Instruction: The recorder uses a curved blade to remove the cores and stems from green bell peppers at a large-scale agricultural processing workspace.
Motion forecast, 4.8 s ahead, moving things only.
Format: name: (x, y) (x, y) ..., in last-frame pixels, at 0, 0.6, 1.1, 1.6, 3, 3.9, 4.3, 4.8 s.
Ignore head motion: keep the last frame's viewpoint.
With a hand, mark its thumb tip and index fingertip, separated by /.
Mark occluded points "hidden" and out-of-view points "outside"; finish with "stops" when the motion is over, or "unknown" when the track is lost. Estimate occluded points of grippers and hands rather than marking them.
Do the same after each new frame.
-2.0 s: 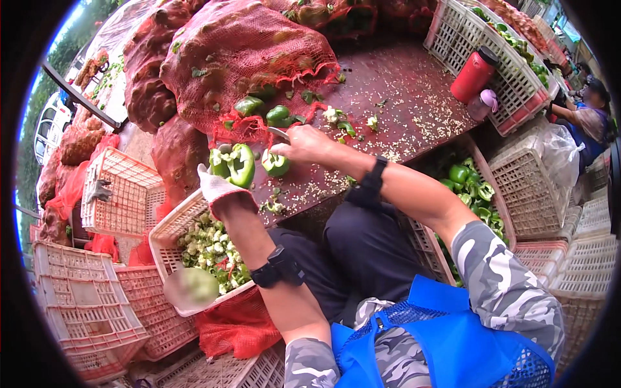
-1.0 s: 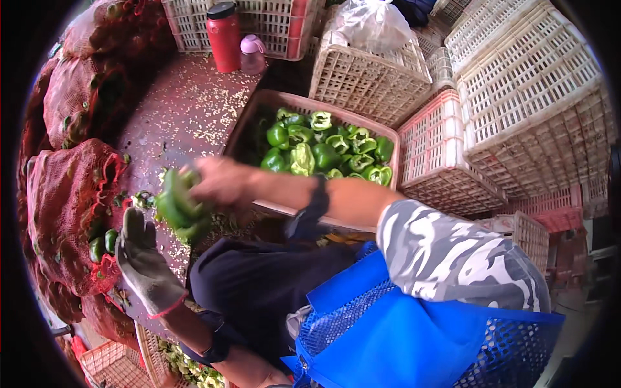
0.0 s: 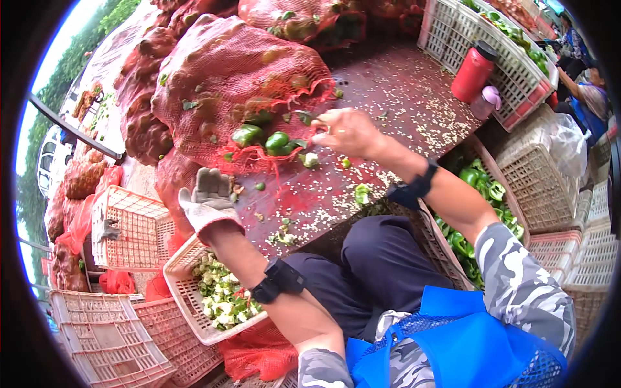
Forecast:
curved knife: (307, 115) (284, 109) (272, 123) (285, 131) (287, 138) (297, 135) (311, 105) (274, 147)
green bell pepper: (279, 144) (273, 137) (265, 150) (251, 160) (297, 145) (295, 155) (273, 159) (291, 156)
left hand: (180, 192)/(201, 171) (197, 172)/(224, 159) (239, 147)/(251, 129) (215, 153)/(241, 138) (275, 136)/(276, 127) (255, 139)/(267, 131) (235, 140)/(262, 134) (270, 140)/(276, 132)
right hand: (316, 139)/(319, 124) (285, 152)/(271, 124) (279, 170)/(262, 127) (281, 158)/(288, 150) (295, 165)/(284, 134) (298, 166)/(287, 142) (304, 143)/(299, 126) (296, 160)/(289, 146)

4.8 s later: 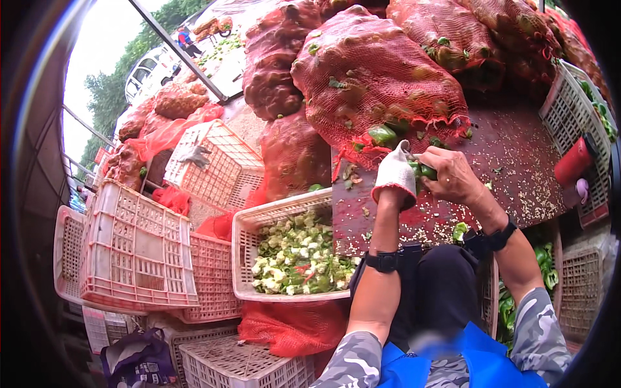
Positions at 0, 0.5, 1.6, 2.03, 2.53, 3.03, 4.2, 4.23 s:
curved knife: (415, 157) hidden hidden hidden hidden (445, 153) (582, 253) (583, 262)
green bell pepper: (422, 171) (429, 166) (425, 168) (425, 166) (420, 170) (424, 172) (565, 264) (566, 268)
left hand: (409, 149)/(413, 144) (401, 140)/(417, 150) (396, 146)/(412, 152) (393, 146)/(410, 156) (384, 150)/(403, 161) (381, 148)/(406, 157) (365, 133)/(385, 134) (366, 133)/(386, 133)
right hand: (429, 176)/(427, 162) (430, 168)/(431, 158) (426, 165)/(428, 156) (425, 164)/(426, 154) (420, 165)/(420, 156) (434, 177)/(431, 170) (559, 260)/(563, 256) (565, 269)/(570, 267)

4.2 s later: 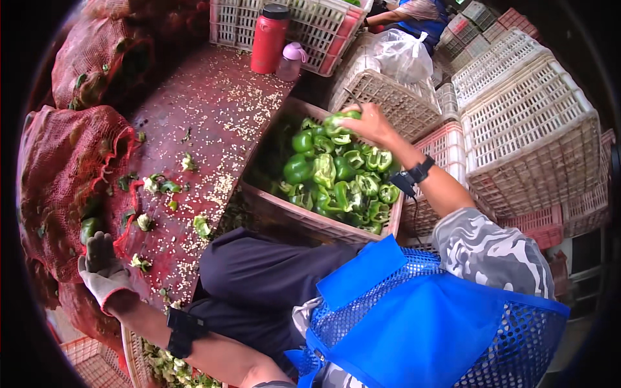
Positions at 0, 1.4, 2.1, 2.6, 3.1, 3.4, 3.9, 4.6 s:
curved knife: (353, 99) (80, 235) (119, 188) (123, 214) (124, 210) (125, 207) (126, 202) (115, 214)
green bell pepper: (90, 230) (90, 247) (129, 217) (120, 233) (113, 246) (113, 239) (120, 229) (126, 236)
left hand: (84, 257)/(91, 238) (89, 307)/(90, 290) (129, 217)/(117, 204) (96, 242)/(103, 220) (92, 250)/(100, 239) (86, 246)/(95, 223) (85, 240)/(108, 221) (96, 225)/(113, 214)
right hand: (340, 124)/(344, 116) (100, 257)/(92, 235) (119, 212)/(139, 217) (125, 223)/(146, 232) (124, 243)/(137, 241) (154, 258)/(152, 246) (128, 233)/(116, 201) (131, 250)/(109, 225)

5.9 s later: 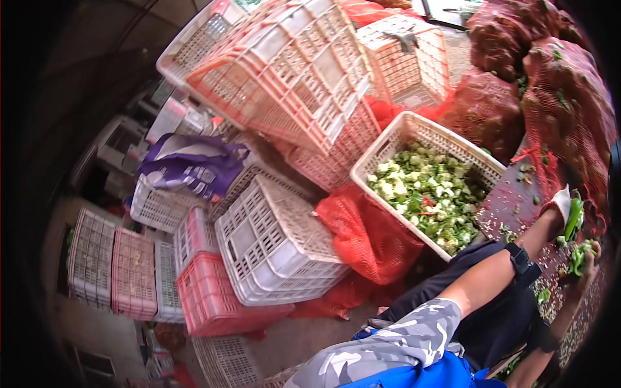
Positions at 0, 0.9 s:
left hand: (574, 194)/(581, 210) (575, 201)/(575, 222)
right hand: (593, 255)/(592, 246) (568, 239)/(577, 223)

